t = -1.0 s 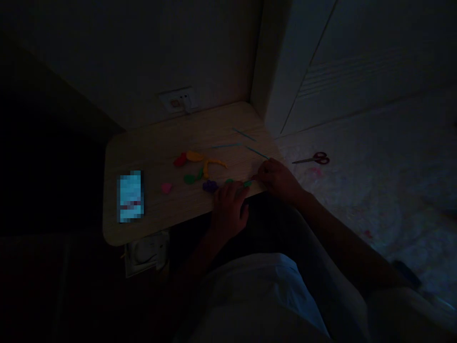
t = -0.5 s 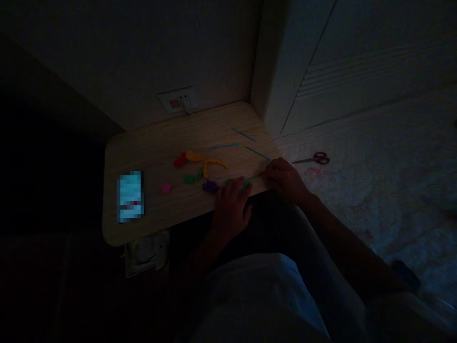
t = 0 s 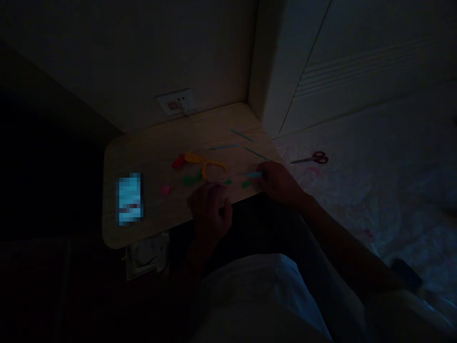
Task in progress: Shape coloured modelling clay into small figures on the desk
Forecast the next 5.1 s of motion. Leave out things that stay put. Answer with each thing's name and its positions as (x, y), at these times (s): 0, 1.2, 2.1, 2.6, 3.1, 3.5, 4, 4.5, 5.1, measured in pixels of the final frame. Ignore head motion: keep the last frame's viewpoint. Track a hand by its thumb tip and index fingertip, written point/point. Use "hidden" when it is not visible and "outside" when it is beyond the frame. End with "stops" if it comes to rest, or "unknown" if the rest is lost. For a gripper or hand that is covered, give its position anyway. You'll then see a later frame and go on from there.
light blue plastic sculpting knife: (253, 175) (237, 182) (240, 162) stops
green clay lump: (189, 181) (189, 181) (189, 183) (196, 184) (206, 194) (206, 194) (183, 186) (187, 182) (183, 183)
small green clay piece: hidden hidden hidden hidden hidden hidden (235, 172) (227, 177) (220, 181)
left hand: (227, 198)/(226, 189) (197, 207)/(198, 202) (187, 185)/(187, 178) (201, 189)/(194, 180) (212, 195)/(207, 192) (214, 192)/(214, 189) (189, 187)/(189, 180) (189, 184)/(194, 177) (221, 188)/(218, 180)
right hand: (257, 179)/(254, 173) (241, 183)/(237, 180) (249, 165)/(242, 164) (228, 171)/(227, 164) (206, 199)/(204, 193) (211, 191)/(207, 194) (237, 167)/(236, 170) (228, 175)/(226, 177) (217, 184)/(220, 184)

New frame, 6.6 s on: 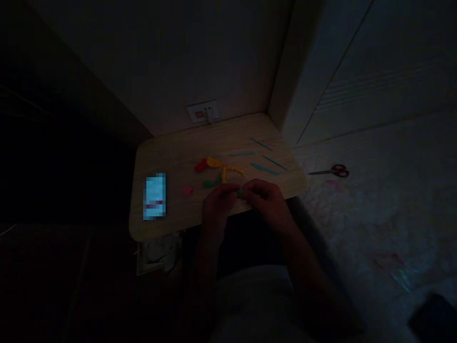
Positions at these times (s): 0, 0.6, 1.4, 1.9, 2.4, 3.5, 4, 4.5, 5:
small green clay piece: (241, 192) (235, 194) (234, 189) (235, 192) (233, 193) hidden (234, 197) stops
left hand: (237, 191)/(238, 189) (233, 192)/(230, 193) (235, 192)/(232, 195) (236, 192)/(234, 199) (230, 192)/(233, 197) (237, 194)/(236, 194) (234, 193)/(232, 195) (235, 200)/(234, 197) (238, 200)/(237, 198)
right hand: (240, 193)/(243, 197) (235, 196)/(237, 197) (236, 195)/(235, 190) (239, 194)/(235, 192) (243, 194)/(232, 195) (237, 195)/(244, 187) (233, 199)/(233, 202) (236, 203)/(234, 204) (238, 202)/(235, 207)

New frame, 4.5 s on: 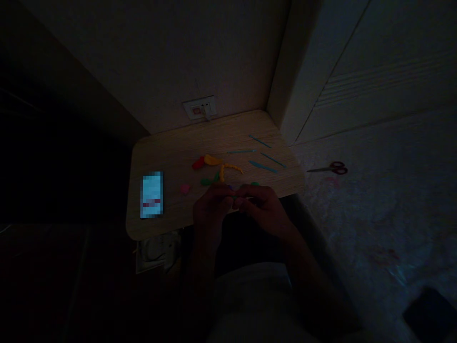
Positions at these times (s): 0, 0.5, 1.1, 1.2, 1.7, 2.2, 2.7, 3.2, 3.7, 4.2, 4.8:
left hand: (232, 198)/(232, 195) (235, 197)/(234, 196) (231, 193)/(230, 197) (230, 192)/(228, 197) (221, 189)/(228, 191) (234, 195)/(231, 201) (235, 195)/(233, 203) (236, 197)/(233, 191) (238, 199)/(237, 194) (241, 200)/(236, 190) (237, 196)/(227, 192)
right hand: (233, 201)/(231, 202) (235, 200)/(232, 204) (233, 198)/(230, 203) (232, 198)/(232, 198) (233, 196)/(238, 198) (236, 197)/(237, 197) (237, 195)/(239, 197) (236, 196)/(242, 201) (244, 193)/(243, 198) (238, 198)/(242, 200) (239, 197)/(238, 191)

